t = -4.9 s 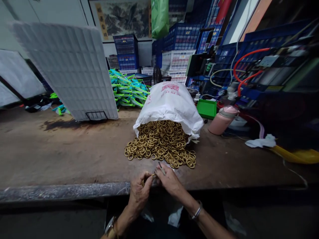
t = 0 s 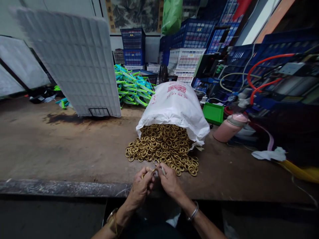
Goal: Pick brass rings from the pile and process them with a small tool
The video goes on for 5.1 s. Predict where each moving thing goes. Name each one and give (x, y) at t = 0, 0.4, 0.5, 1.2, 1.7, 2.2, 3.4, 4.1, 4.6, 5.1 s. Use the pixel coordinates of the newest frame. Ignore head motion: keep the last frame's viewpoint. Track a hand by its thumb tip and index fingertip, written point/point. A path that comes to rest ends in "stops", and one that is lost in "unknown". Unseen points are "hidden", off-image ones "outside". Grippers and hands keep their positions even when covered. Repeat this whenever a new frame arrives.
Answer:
small white-handled snips: (163, 171) (156, 175) (156, 175) (166, 164) (164, 155) (170, 168) (161, 183) (158, 168) (157, 166) (162, 176)
brass ring: (155, 173) (150, 173) (150, 173) (154, 208) hidden hidden hidden hidden hidden hidden
brass ring: hidden hidden hidden hidden hidden (165, 166) (154, 182) (153, 181) (143, 191) hidden
left hand: (153, 170)/(152, 177) (153, 171)/(151, 177) (153, 171)/(151, 178) (166, 212)/(162, 219) unknown
right hand: (158, 169)/(158, 174) (163, 179)/(155, 175) (163, 179)/(156, 175) (171, 168)/(166, 164) (170, 158)/(167, 155) (164, 166)/(164, 168) (161, 183)/(158, 185) (164, 174)/(160, 167) (163, 170)/(158, 166) (156, 174)/(156, 178)

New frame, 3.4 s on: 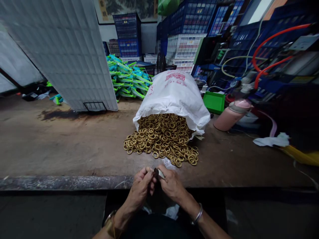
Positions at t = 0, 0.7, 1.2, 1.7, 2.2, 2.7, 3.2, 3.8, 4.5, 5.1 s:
small white-handled snips: (159, 173) (157, 159) (156, 158) (160, 167) (160, 165) (155, 171) (155, 167) (162, 157) (159, 163) (158, 167)
brass ring: (153, 173) (151, 172) (141, 182) hidden hidden hidden hidden hidden hidden hidden
brass ring: hidden hidden hidden (151, 169) (152, 170) (148, 169) (148, 172) (140, 182) hidden hidden
left hand: (153, 170)/(153, 176) (150, 172)/(153, 179) (145, 167)/(145, 170) (151, 166)/(149, 175) (151, 168)/(151, 177) (148, 167)/(149, 172) (148, 172)/(150, 182) (144, 169)/(146, 169) (149, 171)/(153, 170) (150, 170)/(149, 178)
right hand: (160, 174)/(157, 176) (163, 165)/(159, 159) (162, 161)/(157, 157) (154, 165)/(155, 169) (154, 164)/(156, 169) (159, 176)/(152, 173) (162, 172)/(156, 168) (168, 160)/(164, 156) (152, 170)/(152, 173) (151, 166)/(153, 171)

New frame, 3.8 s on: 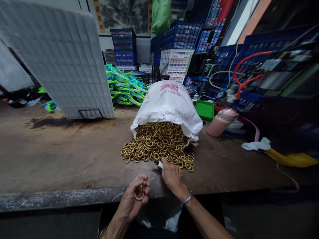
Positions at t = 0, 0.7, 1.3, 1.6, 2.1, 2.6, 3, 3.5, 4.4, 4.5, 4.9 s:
small white-handled snips: (160, 165) (157, 171) (157, 176) (159, 175) (152, 181) (159, 164) (165, 167) (161, 168) (158, 177) (158, 177) (157, 175)
brass ring: hidden (150, 179) (148, 179) (150, 178) (146, 180) (148, 186) hidden hidden hidden hidden hidden
left hand: (143, 178)/(145, 178) (149, 180)/(152, 179) (149, 179)/(148, 187) (148, 179)/(147, 184) (150, 180)/(148, 188) (148, 181)/(151, 185) (147, 176)/(146, 180) (148, 180)/(152, 175) (148, 182)/(150, 185) (149, 182)/(150, 185) (148, 180)/(148, 188)
right hand: (166, 167)/(162, 164) (151, 179)/(151, 182) (150, 174)/(152, 180) (153, 175)/(153, 180) (159, 184)/(152, 180) (166, 168)/(162, 164) (160, 165)/(160, 168) (153, 177)/(156, 177) (151, 175)/(154, 180) stops

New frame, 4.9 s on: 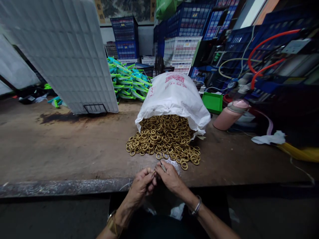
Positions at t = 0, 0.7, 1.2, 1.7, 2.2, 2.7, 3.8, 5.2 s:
small white-handled snips: (163, 167) (157, 174) (160, 163) (158, 157) (165, 159) (163, 164) (157, 169) (166, 164)
brass ring: (155, 173) (151, 171) (156, 176) (145, 180) hidden hidden hidden hidden
left hand: (154, 172)/(154, 179) (155, 172)/(153, 176) (155, 175)/(155, 180) (147, 169)/(150, 171) (150, 165)/(151, 165) (155, 168)/(155, 172) (155, 165)/(154, 170) (150, 163)/(151, 164)
right hand: (157, 166)/(158, 172) (161, 178)/(155, 173) (166, 169)/(161, 164) (161, 159)/(161, 155) (158, 160)/(159, 161) (155, 164)/(158, 168) (163, 172)/(157, 169) (158, 161)/(160, 168)

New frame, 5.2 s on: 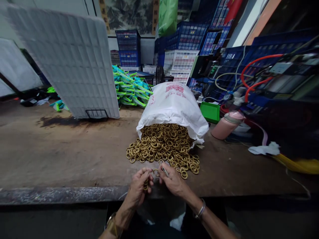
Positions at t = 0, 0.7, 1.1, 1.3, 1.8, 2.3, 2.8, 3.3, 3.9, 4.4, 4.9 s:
small white-handled snips: (166, 173) (162, 173) (164, 173) (158, 179) (157, 179) (161, 163) (162, 166) (155, 179) (159, 174) (159, 176) (154, 180)
brass ring: (156, 173) (154, 177) (154, 177) (151, 179) (151, 179) (148, 183) hidden hidden hidden hidden hidden
left hand: (151, 171)/(151, 172) (154, 176)/(153, 183) (151, 177)/(150, 183) (150, 177)/(149, 183) (152, 181)/(150, 188) (147, 178)/(149, 184) (145, 177)/(147, 179) (149, 176)/(149, 183) stops
right hand: (159, 169)/(160, 177) (155, 171)/(157, 176) (157, 172)/(158, 179) (160, 182)/(156, 183) (164, 183)/(156, 180) (164, 165)/(164, 163) (164, 168)/(162, 167) (156, 180)/(152, 178) (152, 173)/(154, 180) (156, 176)/(155, 180) (159, 186)/(152, 183)

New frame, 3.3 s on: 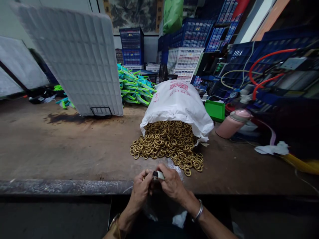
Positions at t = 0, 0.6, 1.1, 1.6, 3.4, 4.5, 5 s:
small white-handled snips: (159, 175) (163, 171) (163, 172) (157, 176) (198, 163) (175, 154) (176, 156)
right hand: (160, 176)/(156, 174) (156, 169)/(158, 175) (160, 172)/(158, 176) (163, 182)/(156, 179) (197, 163)/(195, 159) (176, 156)/(176, 153) (177, 157)/(177, 153)

